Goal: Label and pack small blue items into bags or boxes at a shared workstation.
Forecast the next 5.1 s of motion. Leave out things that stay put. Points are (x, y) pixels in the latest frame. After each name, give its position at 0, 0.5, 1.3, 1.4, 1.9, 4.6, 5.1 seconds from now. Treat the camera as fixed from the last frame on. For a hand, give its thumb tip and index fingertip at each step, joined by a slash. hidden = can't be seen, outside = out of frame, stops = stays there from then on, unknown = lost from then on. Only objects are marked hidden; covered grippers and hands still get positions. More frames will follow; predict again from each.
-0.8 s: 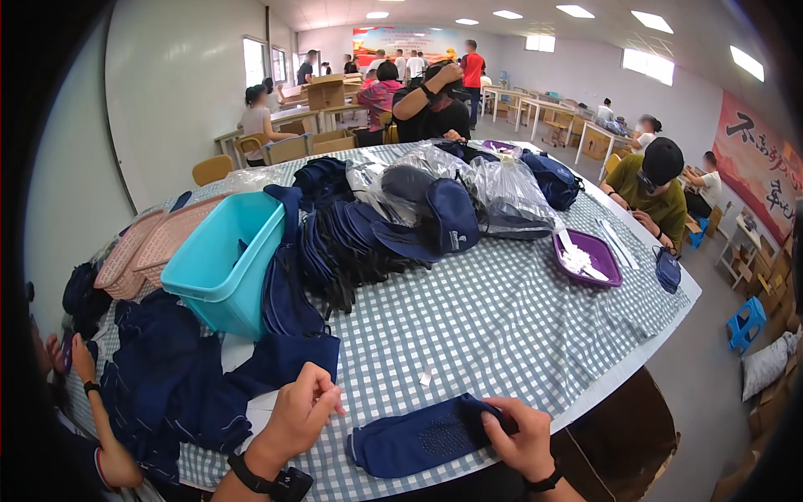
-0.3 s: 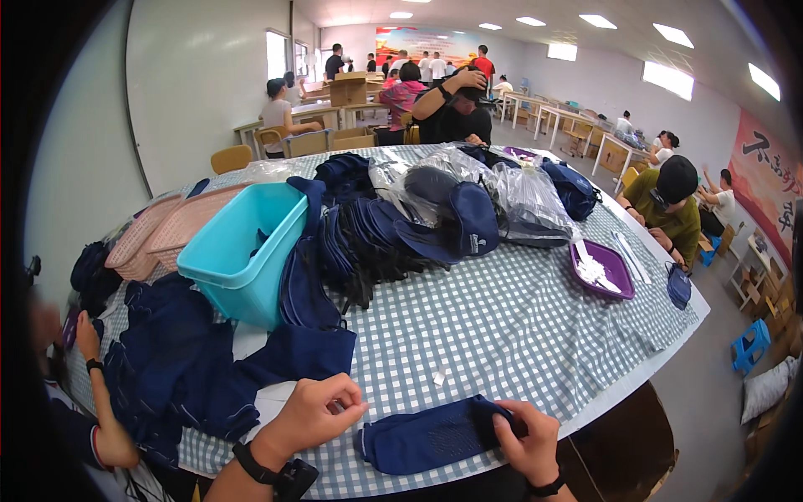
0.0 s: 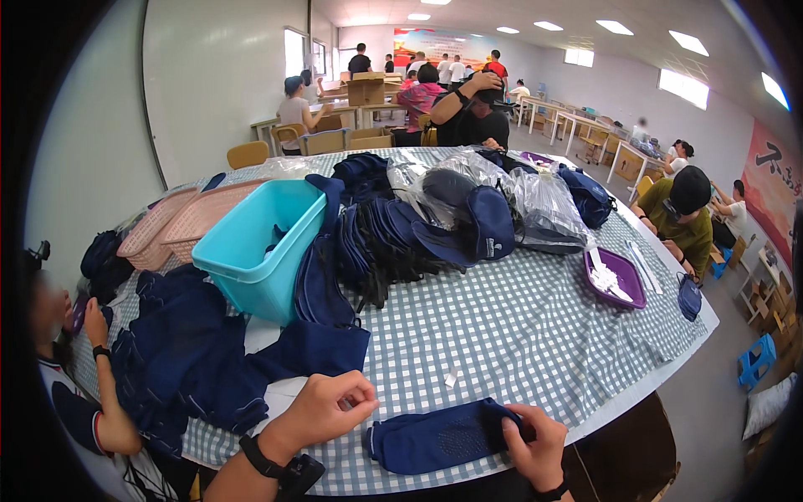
navy blue fabric sleeve with dotted grip: (445, 437) (446, 436) (442, 432) (439, 432) (439, 432) (395, 433) (395, 433)
left hand: (375, 405)/(367, 399) (374, 401)/(364, 396) (349, 380)/(344, 379) (343, 373)/(338, 373) (363, 407)/(353, 406) outside outside

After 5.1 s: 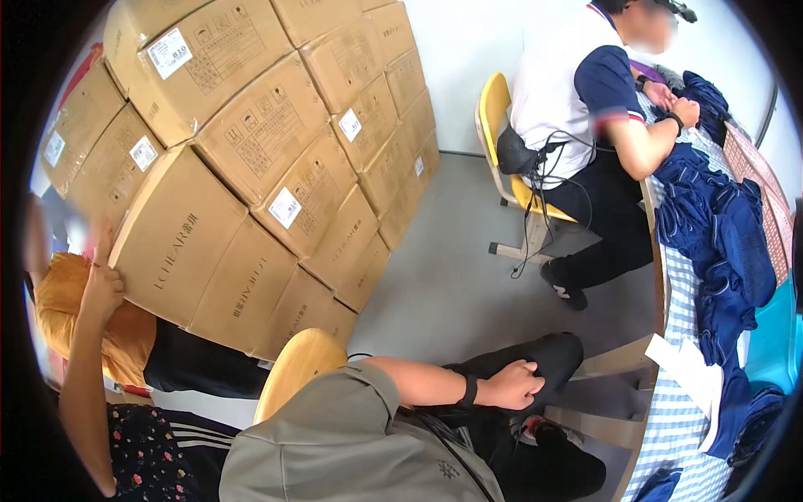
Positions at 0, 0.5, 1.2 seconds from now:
navy blue fabric sleeve with dotted grip: (659, 486) (659, 486) outside
left hand: (528, 392)/(528, 390) (526, 388)/(526, 384) (531, 365)/(528, 363)

